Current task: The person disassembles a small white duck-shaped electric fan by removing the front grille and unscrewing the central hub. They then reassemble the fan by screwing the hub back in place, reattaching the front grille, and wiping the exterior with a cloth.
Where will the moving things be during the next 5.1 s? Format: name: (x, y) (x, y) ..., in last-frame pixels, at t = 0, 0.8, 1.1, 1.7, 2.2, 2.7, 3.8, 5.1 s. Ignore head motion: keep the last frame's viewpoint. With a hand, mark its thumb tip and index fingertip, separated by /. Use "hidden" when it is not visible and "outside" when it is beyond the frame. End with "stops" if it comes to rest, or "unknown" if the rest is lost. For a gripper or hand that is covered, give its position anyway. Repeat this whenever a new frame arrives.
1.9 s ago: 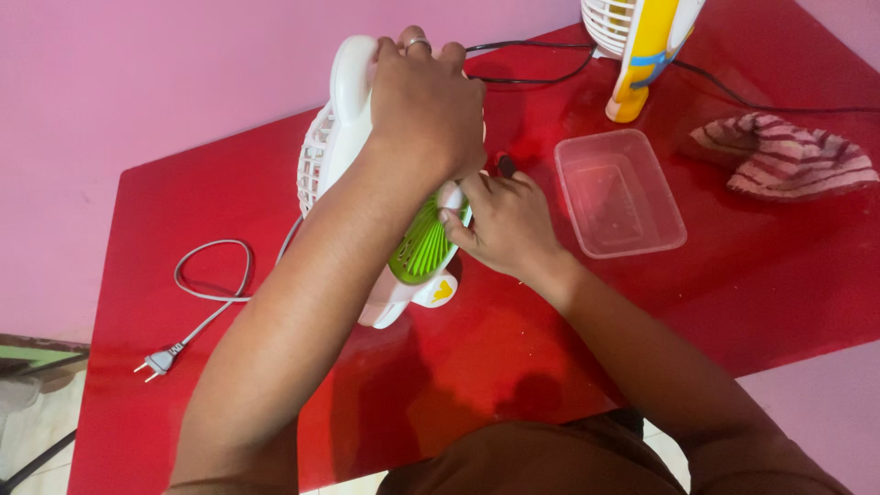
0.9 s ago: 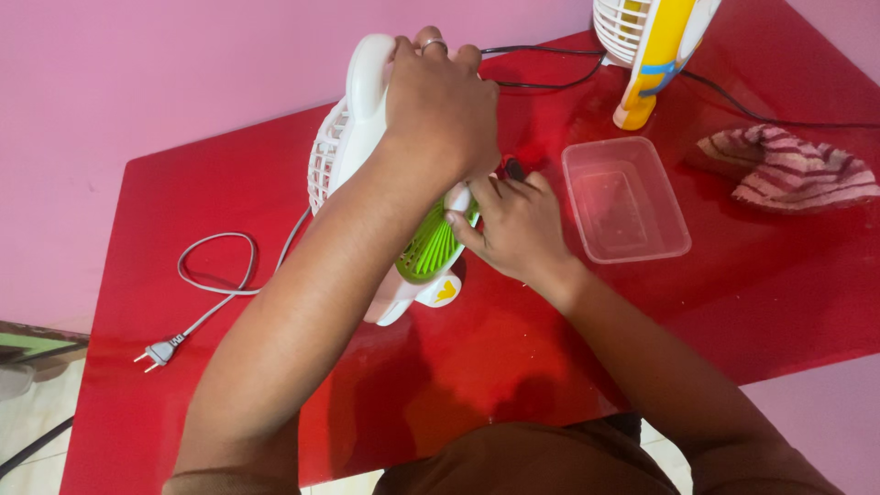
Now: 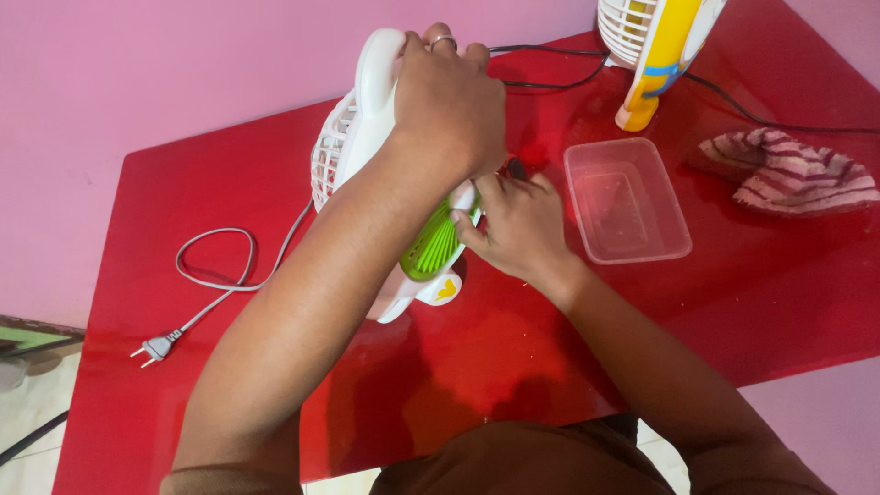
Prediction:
white duck-shaped fan with green grille: (392, 183) (392, 182) (396, 185) (409, 180) (383, 176) (377, 188) stops
left hand: (479, 146)/(466, 114) (487, 147)/(488, 85) (514, 86)/(492, 54) (512, 105)/(507, 56) (377, 263)/(260, 181) (370, 276)/(278, 211) (356, 285)/(274, 216) (366, 277)/(276, 214)
right hand: (459, 210)/(478, 181) (466, 196)/(480, 156) (497, 218)/(492, 194) (495, 203)/(511, 126) (501, 178)/(506, 131) (492, 209)/(471, 128) (499, 239)/(489, 235) (493, 243)/(480, 206)

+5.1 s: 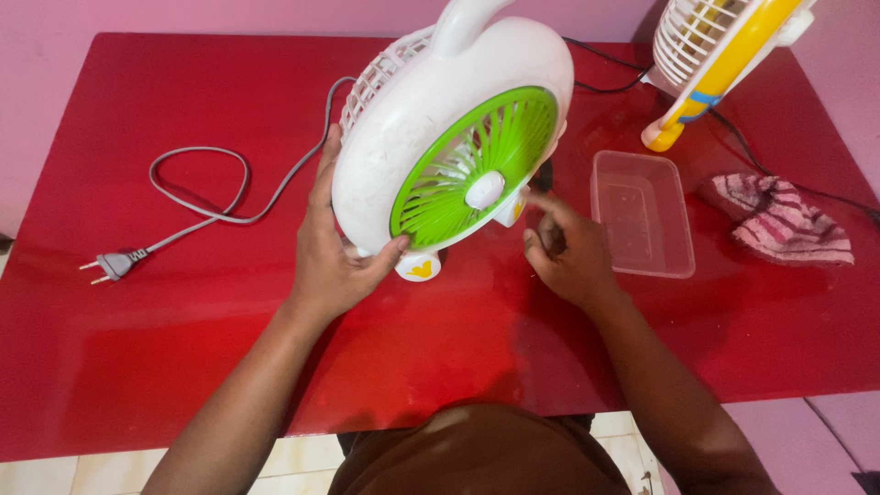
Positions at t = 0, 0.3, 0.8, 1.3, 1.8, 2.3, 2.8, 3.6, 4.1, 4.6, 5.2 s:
white duck-shaped fan with green grille: (454, 144) (452, 149) (452, 169) (456, 149) (456, 144) (457, 146) (458, 143) (454, 146) (455, 150) (456, 153) (463, 148)
pink striped cloth: (781, 219) (781, 219) (781, 219) (781, 219) (781, 219) (781, 219) (781, 219) (781, 219) (841, 119) (550, 39) (598, 105)
left hand: (409, 240)/(340, 146) (408, 242)/(341, 147) (412, 241)/(339, 150) (414, 246)/(347, 156) (415, 235)/(345, 149) (409, 242)/(346, 150) (408, 235)/(345, 143) (407, 236)/(346, 145) (409, 241)/(350, 154) (405, 235)/(357, 150) (424, 253)/(351, 151)
right hand: (530, 235)/(529, 195) (536, 197)/(534, 123) (491, 342)/(485, 344) (523, 238)/(525, 211) (483, 387)/(495, 385) (526, 257)/(526, 261) (531, 245)/(532, 249) (726, 172)/(746, 158) (832, 134)/(857, 130) (540, 18)/outside (575, 121)/(625, 76)

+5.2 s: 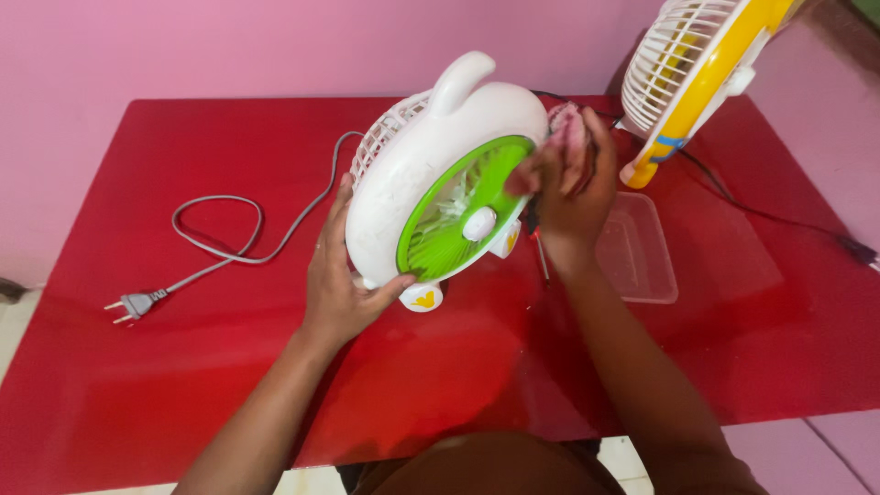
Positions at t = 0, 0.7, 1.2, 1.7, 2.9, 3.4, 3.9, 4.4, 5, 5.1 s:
white duck-shaped fan with green grille: (448, 186) (453, 182) (448, 181) (445, 192) (426, 173) (427, 172) (426, 170) (437, 179) (452, 196) (452, 200)
pink striped cloth: (561, 146) (450, 246) (477, 237) (538, 201) (456, 265) (475, 252) (434, 275) (537, 175) (502, 213) (495, 214)
left hand: (419, 280)/(351, 192) (428, 282)/(358, 194) (425, 278)/(362, 196) (402, 258)/(347, 189) (390, 248)/(322, 198) (387, 247)/(324, 195) (385, 246)/(321, 195) (400, 257)/(339, 183) (406, 273)/(358, 191) (407, 276)/(356, 193)
right hand: (545, 160)/(583, 121) (429, 266)/(424, 249) (459, 247)/(464, 219) (514, 201)/(520, 171) (442, 260)/(452, 245) (465, 244)/(470, 239) (420, 283)/(423, 268) (527, 187)/(547, 151) (492, 217)/(508, 174) (486, 222)/(502, 182)

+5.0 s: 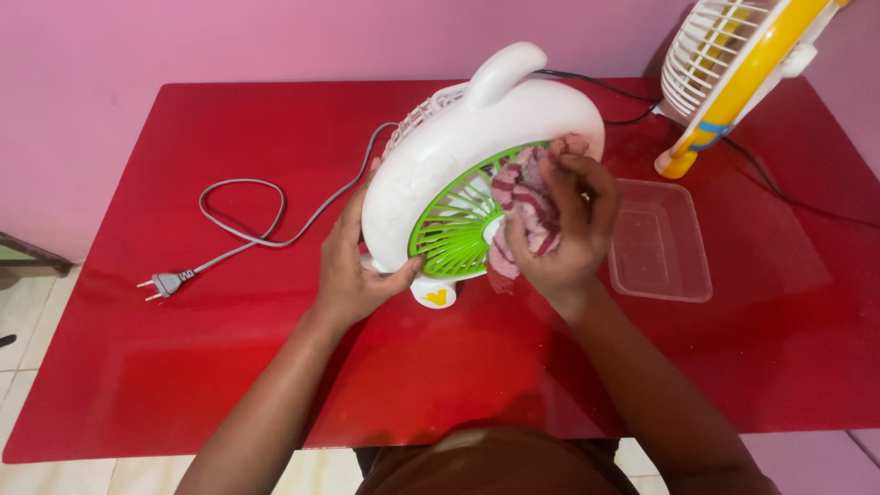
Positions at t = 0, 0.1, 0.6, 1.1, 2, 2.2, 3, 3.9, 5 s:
pink striped cloth: (527, 206) (520, 207) (496, 228) (449, 249) (505, 218) (517, 209) (453, 249) (508, 220) (533, 208)
right hand: (516, 207)/(536, 160) (510, 212)/(530, 169) (476, 236)/(478, 228) (438, 285)/(422, 266) (485, 231)/(485, 199) (512, 223)/(523, 175) (448, 271)/(430, 254) (479, 235)/(488, 211) (511, 219)/(518, 189)

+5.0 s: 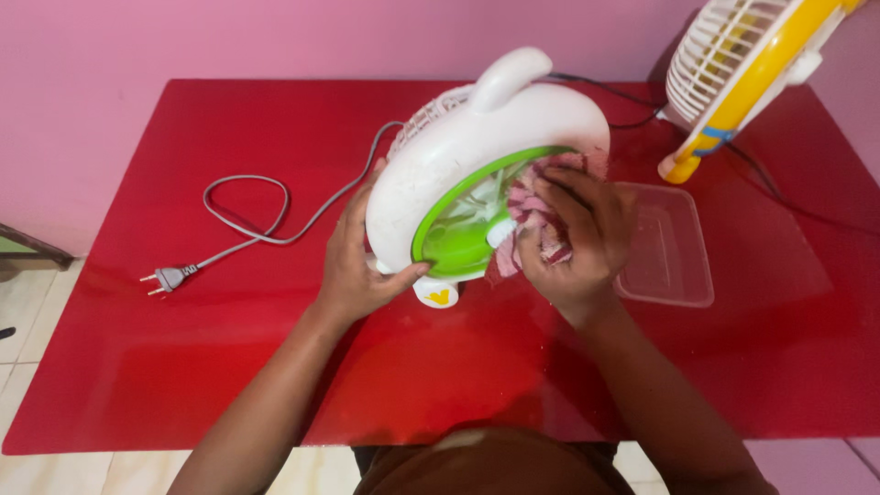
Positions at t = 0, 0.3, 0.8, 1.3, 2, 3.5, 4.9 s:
pink striped cloth: (538, 209) (506, 240) (536, 212) (517, 221) (523, 219) (507, 254) (519, 210)
right hand: (515, 220)/(523, 190) (495, 249)/(500, 228) (523, 217)/(523, 197) (502, 234)/(503, 214) (503, 236)/(504, 213) (506, 251)/(506, 237) (514, 210)/(515, 182)

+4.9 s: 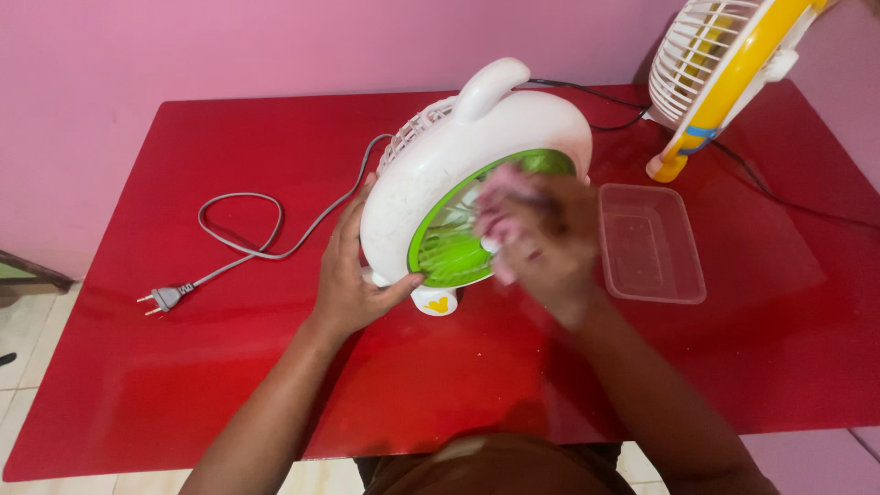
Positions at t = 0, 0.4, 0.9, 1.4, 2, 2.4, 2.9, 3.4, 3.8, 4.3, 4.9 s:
white duck-shaped fan with green grille: (474, 190) (475, 189) (447, 170) (422, 148) (457, 176) (422, 153) (409, 146) (411, 149) (431, 159) (423, 154) (424, 157)
pink striped cloth: (506, 216) (483, 232) (527, 191) (461, 236) (546, 184) (510, 168) (506, 201) (501, 183) (524, 183) (511, 177) (534, 174)
left hand: (425, 276)/(372, 191) (424, 273)/(371, 192) (384, 232)/(337, 190) (364, 223)/(317, 188) (401, 245)/(343, 192) (368, 222)/(317, 186) (360, 221)/(309, 186) (366, 223)/(314, 188) (379, 230)/(323, 189) stops
right hand: (501, 217)/(500, 189) (484, 248)/(472, 228) (535, 206)/(533, 168) (457, 259)/(452, 234) (533, 192)/(558, 185) (517, 228)/(487, 178) (531, 198)/(545, 180) (506, 225)/(489, 173) (513, 234)/(515, 222) (517, 203)/(504, 170) (529, 198)/(559, 159)

